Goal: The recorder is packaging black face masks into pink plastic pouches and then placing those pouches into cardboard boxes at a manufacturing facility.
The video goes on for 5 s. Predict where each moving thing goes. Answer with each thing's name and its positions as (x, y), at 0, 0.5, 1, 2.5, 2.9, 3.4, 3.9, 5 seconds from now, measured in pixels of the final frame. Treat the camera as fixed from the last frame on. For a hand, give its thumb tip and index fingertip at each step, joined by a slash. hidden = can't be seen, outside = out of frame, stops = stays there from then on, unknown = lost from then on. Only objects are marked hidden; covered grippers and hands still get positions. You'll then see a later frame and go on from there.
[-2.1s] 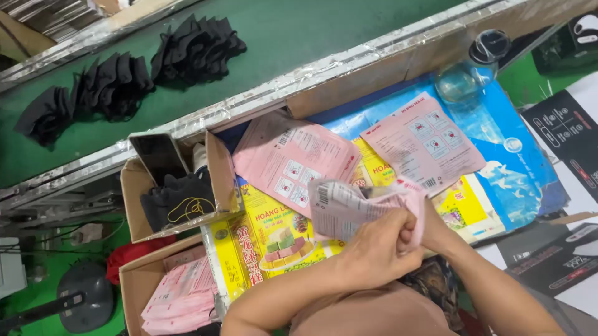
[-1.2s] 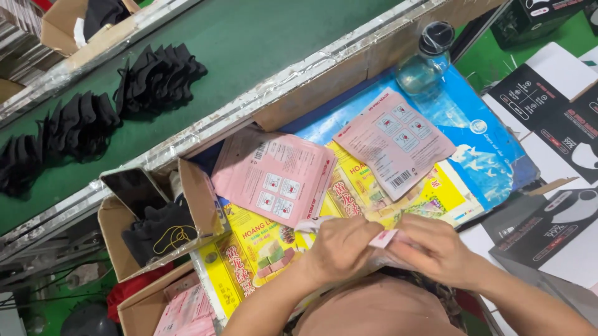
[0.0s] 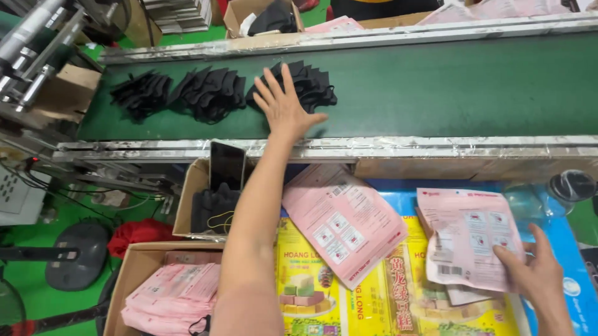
pink plastic pouch: (467, 238) (481, 237) stops
bundle of black face masks: (297, 91) (406, 148) (400, 317) (430, 321) (423, 328) (429, 323) outside (519, 296)
left hand: (325, 113)/(280, 62) (393, 150)/(412, 134) outside/(397, 284) outside/(407, 288) (403, 324)/(408, 295) (417, 331)/(419, 319) outside (387, 274)/(387, 262)
right hand: (498, 253)/(534, 229) (484, 247)/(549, 209) (420, 319)/(421, 292) outside/(446, 314) outside/(458, 315) outside/(442, 319) outside/(444, 313) (487, 306)/(502, 292)

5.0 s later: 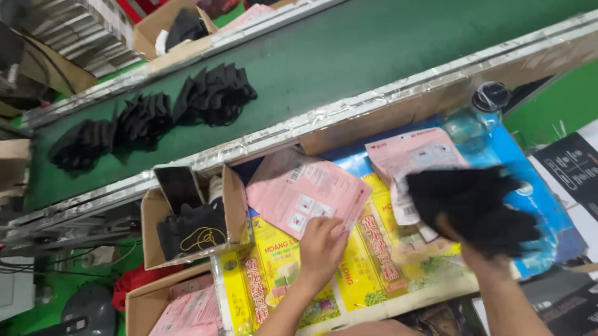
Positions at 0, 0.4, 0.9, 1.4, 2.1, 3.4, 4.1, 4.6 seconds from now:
bundle of black face masks: (472, 207) (387, 247) (364, 211) (370, 255) (387, 256) hidden hidden hidden
pink plastic pouch: (310, 194) (299, 197) (291, 198) (299, 215) (335, 238) (395, 299) (414, 218) (424, 157)
left hand: (343, 233)/(340, 223) (335, 234)/(337, 227) (332, 232)/(333, 226) (322, 234)/(316, 233) (372, 269)/(364, 250) (388, 290)/(385, 284) (369, 188)/(366, 179) (426, 183)/(386, 155)
right hand: (447, 227)/(456, 210) (393, 270)/(393, 252) (355, 239)/(356, 222) (367, 267)/(352, 257) (382, 279)/(373, 254) (422, 304)/(419, 281) (428, 248)/(460, 197) (446, 171)/(466, 134)

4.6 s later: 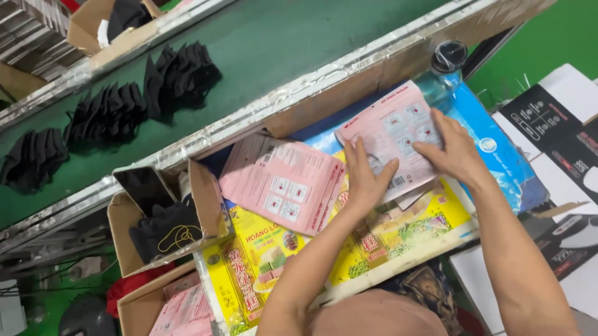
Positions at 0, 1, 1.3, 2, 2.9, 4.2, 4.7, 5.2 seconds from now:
pink plastic pouch: (392, 138) (396, 153) stops
bundle of black face masks: (181, 80) (177, 79) (209, 50) (353, 223) (425, 280) (379, 303) (387, 242) (356, 253)
left hand: (396, 164)/(356, 139) (200, 93)/(181, 74) (197, 60)/(195, 48) (324, 292)/(310, 235) (257, 283)/(329, 265) (369, 311)/(369, 275) (315, 246)/(310, 233) (314, 215)/(313, 215)
right hand: (416, 150)/(433, 110) (348, 242)/(348, 229) (343, 247)/(343, 213) (370, 244)/(378, 207) outside/(386, 306) (380, 280)/(375, 265) (374, 255)/(373, 235) (361, 256)/(363, 241)

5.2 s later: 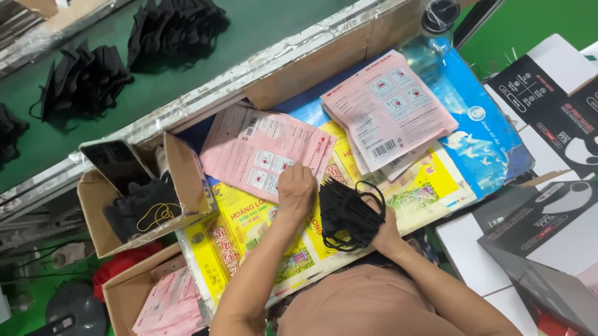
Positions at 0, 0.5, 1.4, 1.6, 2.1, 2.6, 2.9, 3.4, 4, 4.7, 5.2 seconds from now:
bundle of black face masks: (350, 215) (317, 173) (367, 224) (359, 213) hidden hidden hidden hidden hidden hidden hidden
pink plastic pouch: (268, 154) (255, 158) (280, 174) (300, 194) (338, 227) (388, 254) (387, 248) (395, 245) (423, 98) (392, 98) (392, 98)
bundle of black face masks: (178, 33) (178, 33) (178, 33) (178, 33) (178, 33) (178, 33) (178, 33) (178, 33) (178, 33) (178, 33) outside
left hand: (309, 178)/(308, 178) (291, 196)/(287, 194) (323, 213)/(310, 201) (338, 227)/(329, 216) (384, 269)/(368, 239) (375, 253)/(374, 246) (387, 245)/(386, 244) (375, 233)/(372, 228) (343, 196)/(325, 152) (301, 37)/outside outside
right hand: (355, 217)/(357, 203) (324, 185)/(318, 172) (336, 227)/(331, 201) (363, 227)/(349, 195) (370, 223)/(367, 215) (407, 249)/(399, 237) (399, 248)/(398, 241) (428, 257)/(429, 253) (447, 107)/(466, 70) (455, 142)/(463, 140) (437, 180)/(445, 176)

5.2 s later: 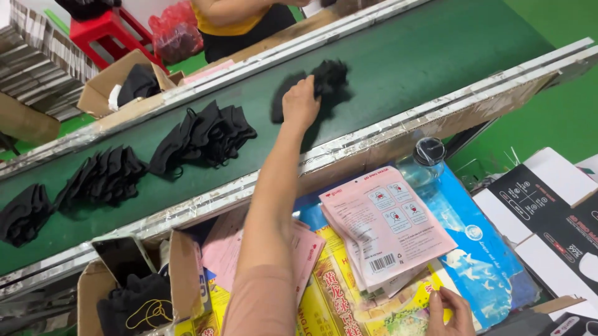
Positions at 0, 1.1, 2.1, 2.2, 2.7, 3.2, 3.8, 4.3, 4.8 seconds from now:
bundle of black face masks: (313, 93) outside outside outside outside outside outside (322, 317) (335, 332)
pink plastic pouch: (294, 252) (294, 252) (294, 252) (294, 252) (294, 252) (257, 252) (264, 253) (263, 262) (263, 301)
left hand: (317, 100)/(313, 80) outside/(322, 320) outside/(326, 318) outside/(330, 327) outside (299, 293)/(301, 285) (296, 307)/(296, 299) (295, 309)/(292, 301) outside/(293, 335)
right hand: (433, 291)/(442, 287) outside outside/(365, 318) outside/(360, 322) outside/(353, 327) (339, 333)/(344, 308) outside/(348, 316) (319, 320)/(323, 287) outside/(316, 324)

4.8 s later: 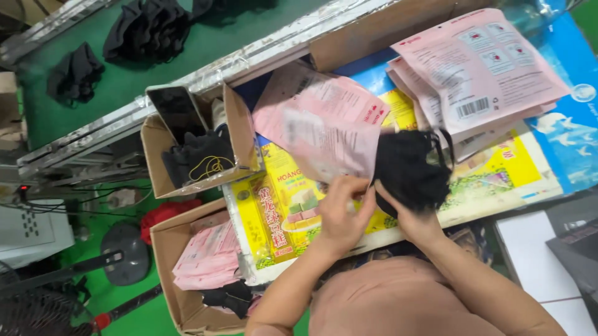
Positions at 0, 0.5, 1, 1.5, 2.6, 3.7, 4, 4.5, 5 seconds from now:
pink plastic pouch: hidden hidden hidden hidden hidden (408, 38) (469, 158) outside outside
pink plastic pouch: (480, 70) (480, 70) (480, 70) (480, 70) (480, 70) (430, 45) (447, 184) (572, 276) outside
pink plastic pouch: (332, 147) (382, 215) (429, 228) (438, 235) (453, 239) (469, 93) (457, 211) (557, 310) outside
left hand: (371, 189)/(363, 179) (438, 258)/(430, 224) (425, 217)/(429, 207) (405, 195)/(401, 191) (439, 219)/(430, 210) (459, 105)/(445, 83) (432, 212)/(417, 152) (553, 278)/(574, 243) outside
right hand: (394, 203)/(378, 185) (410, 227)/(399, 207) (447, 222)/(449, 208) (485, 247)/(484, 242) (485, 263)/(485, 252) (492, 117)/(510, 67) (466, 213)/(516, 157) (542, 302)/(597, 282) outside

